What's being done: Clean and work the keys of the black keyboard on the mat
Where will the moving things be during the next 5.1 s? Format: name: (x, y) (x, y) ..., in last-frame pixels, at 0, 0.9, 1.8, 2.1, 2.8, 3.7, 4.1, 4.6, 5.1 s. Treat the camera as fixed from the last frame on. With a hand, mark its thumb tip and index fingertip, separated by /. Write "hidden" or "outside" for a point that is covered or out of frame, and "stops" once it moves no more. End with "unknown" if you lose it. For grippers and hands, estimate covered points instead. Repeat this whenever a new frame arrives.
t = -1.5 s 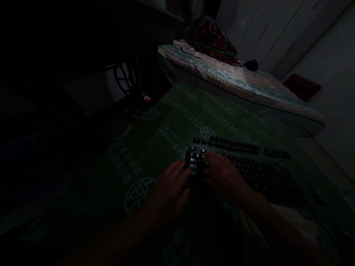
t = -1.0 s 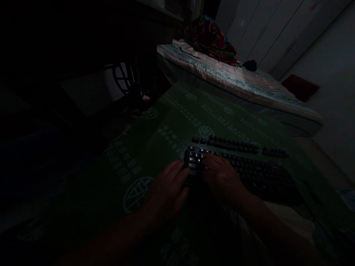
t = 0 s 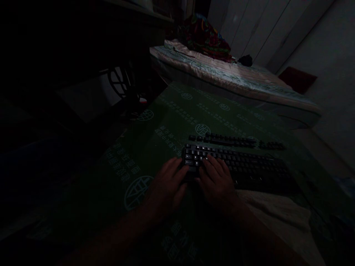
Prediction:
left hand: (182, 182)/(190, 169) (182, 182)/(189, 168) (184, 186)/(193, 171) (190, 190)/(199, 169) (188, 184)/(198, 169) (194, 177)/(203, 167) (194, 177)/(199, 166) (192, 177)/(198, 166) (191, 179)/(196, 168)
right hand: (198, 178)/(198, 171) (201, 178)/(201, 171) (230, 159)/(226, 155) (233, 158)/(227, 155) (234, 157)/(227, 156) (229, 149)/(226, 155) (228, 151)/(224, 154) (222, 153)/(221, 157) (221, 155)/(219, 157)

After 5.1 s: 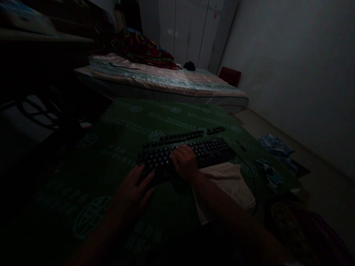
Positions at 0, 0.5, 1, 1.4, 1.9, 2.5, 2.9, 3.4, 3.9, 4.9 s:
black keycap: (162, 138) (162, 138) (162, 138) (163, 140) (162, 141) (161, 140) (157, 160) (157, 162) (158, 164) hidden
left hand: (149, 187)/(153, 175) (147, 191)/(152, 178) (145, 194)/(152, 180) (145, 196)/(151, 181) (144, 197)/(150, 182) (146, 196)/(152, 182) (149, 197)/(153, 183) stops
right hand: (171, 155)/(171, 158) (173, 157)/(171, 158) (169, 147)/(168, 149) (164, 141)/(163, 141) (164, 142)/(164, 144) (162, 142)/(161, 141) (164, 171)/(161, 172) (164, 172)/(162, 176) (163, 173)/(162, 177) (162, 180)/(159, 177)

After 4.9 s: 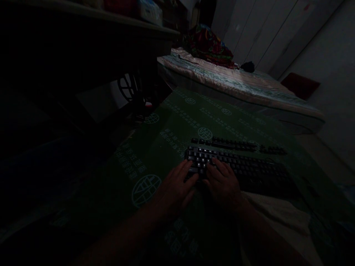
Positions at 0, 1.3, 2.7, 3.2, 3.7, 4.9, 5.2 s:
left hand: (190, 189)/(197, 177) (190, 186)/(197, 176) (204, 179)/(206, 167) (205, 180)/(208, 168) (204, 180)/(208, 167) (199, 186)/(207, 173) (198, 184)/(205, 173)
right hand: (206, 179)/(204, 174) (227, 165)/(223, 160) (220, 157)/(218, 158) (219, 157)/(218, 158) (219, 157)/(218, 159) (230, 162)/(223, 161) (232, 163)/(226, 160)

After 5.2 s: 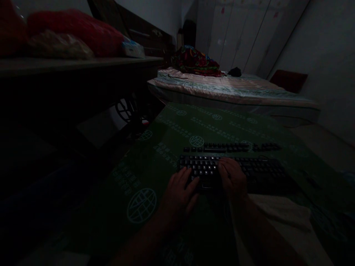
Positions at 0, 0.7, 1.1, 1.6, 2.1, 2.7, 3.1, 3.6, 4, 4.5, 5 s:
left hand: (193, 193)/(198, 180) (180, 182)/(181, 171) (180, 181)/(180, 170) (182, 182)/(182, 171) (182, 183)/(181, 172) (181, 184)/(181, 173) (181, 185)/(181, 174) (181, 183)/(181, 172) (183, 180)/(180, 168) (184, 163)/(181, 154) (189, 179)/(186, 156)

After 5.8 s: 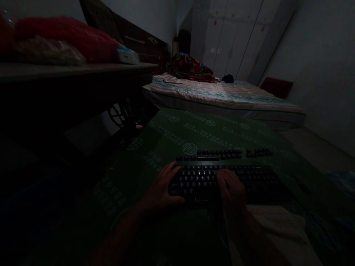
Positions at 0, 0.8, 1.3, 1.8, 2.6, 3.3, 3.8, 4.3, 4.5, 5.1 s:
black keycap: (200, 153) (200, 153) (200, 153) (200, 153) (200, 153) (200, 153) (199, 153) (200, 152) (200, 153) (199, 173)
left hand: (180, 200)/(181, 169) (182, 196)/(181, 169) (184, 196)/(182, 168) (186, 195)/(183, 169) (187, 196)/(183, 169) stops
right hand: (220, 177)/(214, 177) (219, 178)/(213, 177) (218, 178)/(212, 178) (217, 178)/(211, 178) (204, 166)/(202, 167) (201, 153)/(202, 155) (201, 154)/(200, 155) (201, 152)/(200, 153) (202, 153)/(200, 153) (203, 191)/(199, 190)

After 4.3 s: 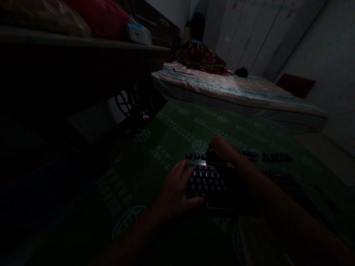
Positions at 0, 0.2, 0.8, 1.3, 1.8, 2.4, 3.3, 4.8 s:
black keycap: (211, 150) (211, 151) (212, 175) (211, 176) (211, 177) (211, 179) hidden hidden
right hand: (212, 150)/(211, 150) (213, 152)/(211, 151) (216, 195)/(212, 194) (214, 195)/(210, 194) (214, 196)/(210, 195) (215, 198)/(210, 197) stops

